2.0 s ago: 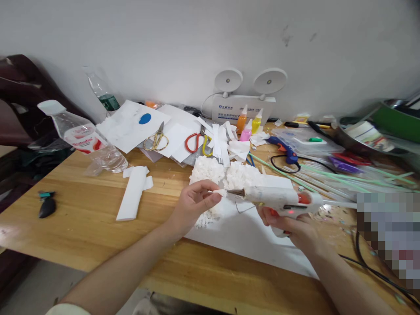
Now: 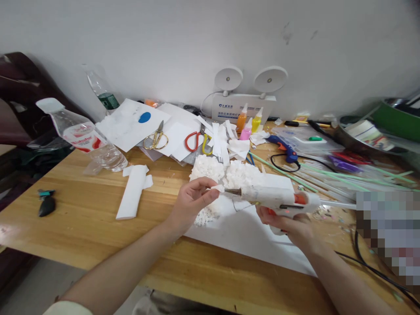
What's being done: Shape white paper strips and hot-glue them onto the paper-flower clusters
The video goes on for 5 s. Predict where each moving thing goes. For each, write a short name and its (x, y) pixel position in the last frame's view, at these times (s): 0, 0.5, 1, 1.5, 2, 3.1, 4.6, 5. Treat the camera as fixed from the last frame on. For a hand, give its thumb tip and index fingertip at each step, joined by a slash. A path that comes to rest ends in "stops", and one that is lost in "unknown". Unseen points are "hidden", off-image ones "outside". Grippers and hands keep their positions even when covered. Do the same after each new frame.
white hot glue gun: (273, 192) (293, 179) (287, 151) (288, 157) stops
small shaped white paper petal: (219, 188) (217, 186) (214, 187) (197, 178) (187, 204) (183, 209) stops
left hand: (218, 191)/(216, 189) (216, 190)/(214, 187) (217, 190)/(215, 189) (208, 182)/(208, 178) (186, 206)/(190, 203) (182, 207)/(179, 211) (182, 211)/(183, 211) (183, 210)/(183, 210)
right hand: (260, 213)/(265, 219) (273, 186)/(270, 181) (276, 157)/(279, 159) (283, 171)/(295, 163) (286, 185)/(286, 175) (288, 185)/(285, 178) stops

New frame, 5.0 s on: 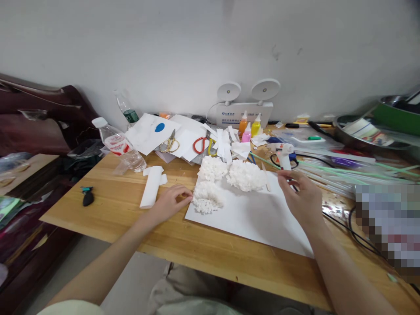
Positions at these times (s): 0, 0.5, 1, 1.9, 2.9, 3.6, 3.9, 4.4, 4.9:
left hand: (192, 198)/(192, 199) (193, 203)/(194, 197) (193, 195)/(194, 197) (190, 198)/(192, 196) (187, 196)/(190, 197) (189, 198)/(192, 200) (186, 198)/(192, 200) (185, 197)/(193, 200) (184, 194)/(189, 199)

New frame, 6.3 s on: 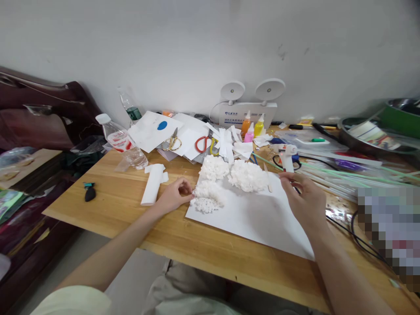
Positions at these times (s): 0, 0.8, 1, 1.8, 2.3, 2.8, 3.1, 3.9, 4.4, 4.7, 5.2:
pointed wooden stick: (268, 181) (268, 181) (268, 181) (268, 181) (268, 181) (268, 181) (268, 181) (268, 181) (273, 180) (302, 178) (205, 189)
left hand: (194, 196)/(191, 191) (181, 176)/(182, 185) (171, 166)/(173, 172) (211, 203)/(215, 205) (235, 219)/(242, 218) (233, 209)/(235, 205) (240, 218)/(236, 214) (212, 228)/(213, 233) (181, 201)/(183, 202) (183, 194)/(186, 192) (189, 196)/(194, 196)
right hand: (283, 178)/(280, 175) (283, 179)/(280, 175) (283, 179)/(279, 175) (243, 213)/(239, 207) (249, 217)/(247, 222) (254, 225)/(246, 230) (244, 223)/(242, 227) (276, 215)/(281, 212) (283, 189)/(280, 192) (308, 187)/(306, 186) (222, 183)/(217, 185)

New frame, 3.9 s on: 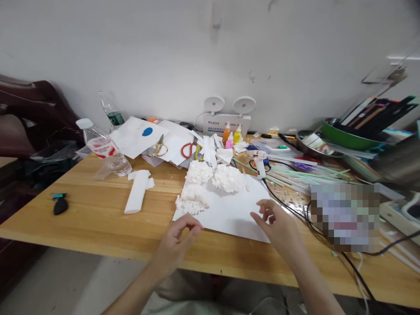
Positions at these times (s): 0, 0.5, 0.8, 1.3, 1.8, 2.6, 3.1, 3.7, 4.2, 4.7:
pointed wooden stick: (246, 182) (250, 181) (271, 178) (192, 190) (185, 190) hidden hidden (178, 194) (205, 175) (268, 203)
left hand: (199, 226)/(200, 232) (168, 205)/(170, 205) (170, 198)/(173, 196) (176, 201)/(181, 201) (171, 199)/(177, 198) (174, 202)/(179, 203) (175, 203)/(177, 206) (174, 201)/(180, 200) stops
right hand: (253, 211)/(256, 208) (258, 189)/(256, 192) (275, 185)/(274, 184) (207, 185)/(202, 186) (196, 187)/(189, 190) (185, 192)/(183, 197) (175, 196)/(174, 202) (177, 186)/(180, 193) (207, 170)/(208, 175) (278, 200)/(277, 202)

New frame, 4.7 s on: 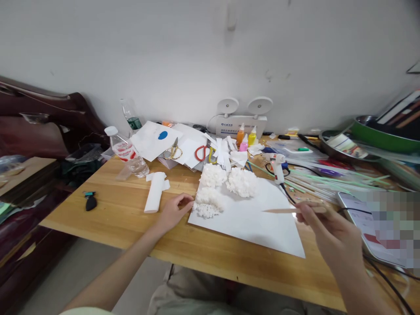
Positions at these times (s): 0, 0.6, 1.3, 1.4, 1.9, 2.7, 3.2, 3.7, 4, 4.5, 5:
pointed wooden stick: (289, 211) (237, 240) (180, 183) (179, 185) (179, 182) (181, 185) stops
small white paper strip: hidden hidden hidden hidden hidden (233, 176) (230, 184) (236, 184) (239, 183) stops
left hand: (193, 202)/(193, 201) (228, 247)/(235, 245) (177, 186)/(178, 191) (176, 189)/(177, 197) (180, 191)/(181, 199) (238, 177)/(237, 181) (229, 184)/(229, 188) (208, 184)/(209, 183) (193, 209)/(192, 210) (195, 203)/(196, 205) (195, 206)/(196, 201)
right hand: (301, 208)/(299, 210) (253, 253)/(252, 250) (261, 210)/(258, 209) (254, 189)/(250, 189) (237, 152)/(236, 151) (232, 180)/(230, 181) (234, 186)/(232, 187) (238, 183)/(237, 185) (241, 182)/(240, 184) stops

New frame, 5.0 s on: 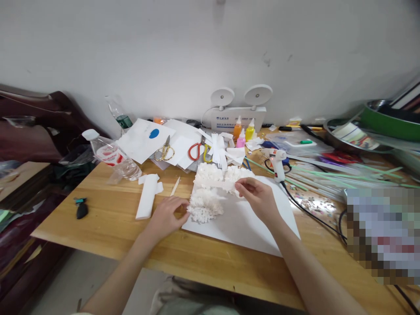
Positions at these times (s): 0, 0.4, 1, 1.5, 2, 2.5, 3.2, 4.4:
small white paper strip: (234, 186) (234, 185) (234, 186) (233, 187) (234, 195) stops
left hand: (188, 212)/(189, 207) (188, 209)/(190, 208) (186, 207)/(188, 206) (233, 191)/(235, 190) (233, 194)/(232, 200) (231, 198)/(233, 201) (229, 199)/(232, 200) (227, 198)/(229, 199)
right hand: (237, 185)/(237, 187) (237, 185)/(237, 186) (238, 185)/(237, 187) (235, 188)/(234, 188) (236, 196)/(236, 197) (236, 198)/(236, 198) (233, 202)/(233, 202) (236, 199)/(237, 200)

